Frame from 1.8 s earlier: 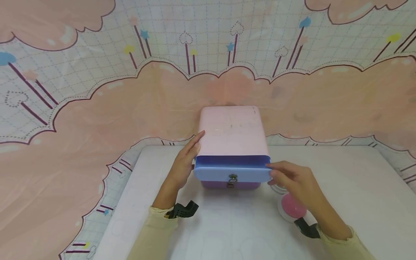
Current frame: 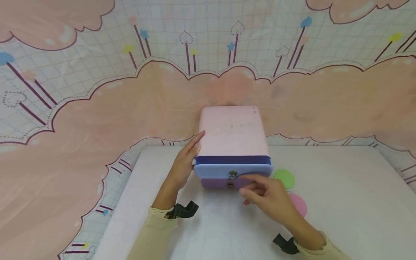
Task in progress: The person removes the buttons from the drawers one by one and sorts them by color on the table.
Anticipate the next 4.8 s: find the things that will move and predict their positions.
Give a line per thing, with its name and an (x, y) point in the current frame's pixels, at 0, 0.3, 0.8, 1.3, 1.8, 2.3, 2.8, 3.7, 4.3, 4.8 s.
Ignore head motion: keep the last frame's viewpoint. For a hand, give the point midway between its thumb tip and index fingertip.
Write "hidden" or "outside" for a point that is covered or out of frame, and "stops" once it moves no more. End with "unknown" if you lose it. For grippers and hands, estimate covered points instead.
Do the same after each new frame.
right hand: (235, 185) (230, 186) (226, 184) (226, 182) (225, 176) (225, 175) (224, 173) (225, 174) (229, 181) (226, 183)

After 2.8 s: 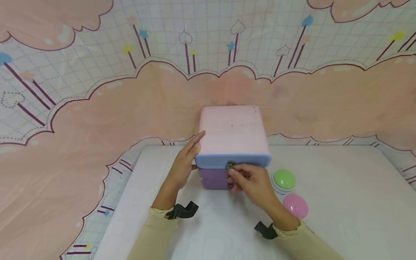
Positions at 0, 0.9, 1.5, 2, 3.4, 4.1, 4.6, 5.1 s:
purple drawer: (226, 174) (226, 174) (226, 174) (230, 174) (231, 176) (231, 181) (231, 184) (231, 186)
right hand: (224, 173) (225, 174) (229, 181) (226, 184) (225, 189) (225, 195) (225, 202) (226, 208)

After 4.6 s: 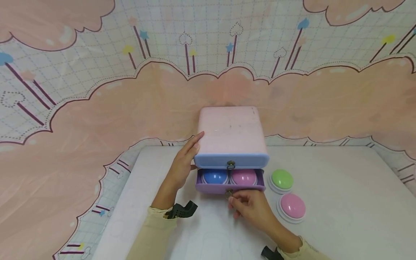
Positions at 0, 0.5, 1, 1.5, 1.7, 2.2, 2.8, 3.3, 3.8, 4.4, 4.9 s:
pink dome button: (244, 177) (244, 177) (244, 177) (244, 177) (244, 177) (244, 177) (244, 177) (244, 177) (244, 177) (244, 184) (244, 187)
right hand: (224, 202) (225, 208) (224, 213) (224, 216) (224, 216) (225, 216) (235, 217) (248, 192) (242, 184) (241, 186) (241, 190)

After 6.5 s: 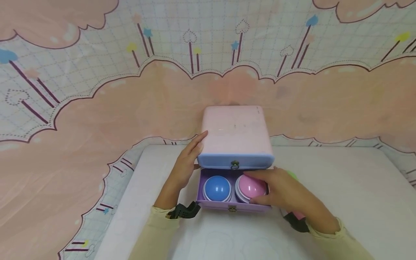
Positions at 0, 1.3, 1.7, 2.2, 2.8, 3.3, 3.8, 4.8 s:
pink dome button: (251, 188) (264, 187) (272, 187) (293, 186) (317, 188) (324, 193) (326, 203) (327, 209)
right hand: (242, 187) (256, 186) (265, 186) (285, 185) (308, 187) (316, 191) (319, 200) (319, 206)

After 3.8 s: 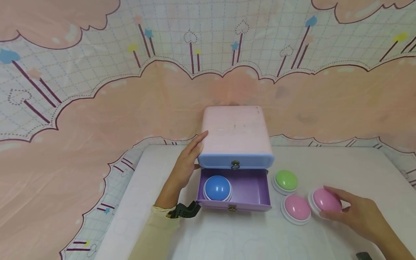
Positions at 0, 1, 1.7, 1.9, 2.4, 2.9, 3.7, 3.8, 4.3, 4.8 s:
right hand: (319, 199) (319, 205) (318, 206) (318, 206) (318, 205) (304, 192) (246, 186) (239, 187) (215, 186) (208, 188)

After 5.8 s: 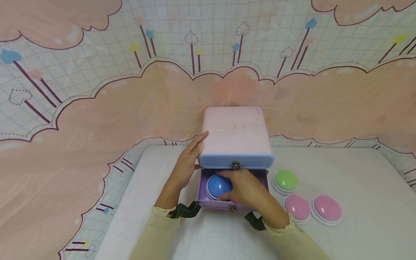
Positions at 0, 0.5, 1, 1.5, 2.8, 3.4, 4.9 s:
blue dome button: (219, 186) (222, 187) (231, 186) (237, 186) (259, 185) (276, 190) (304, 231)
right hand: (212, 186) (214, 186) (223, 184) (229, 184) (252, 182) (270, 188) (298, 230)

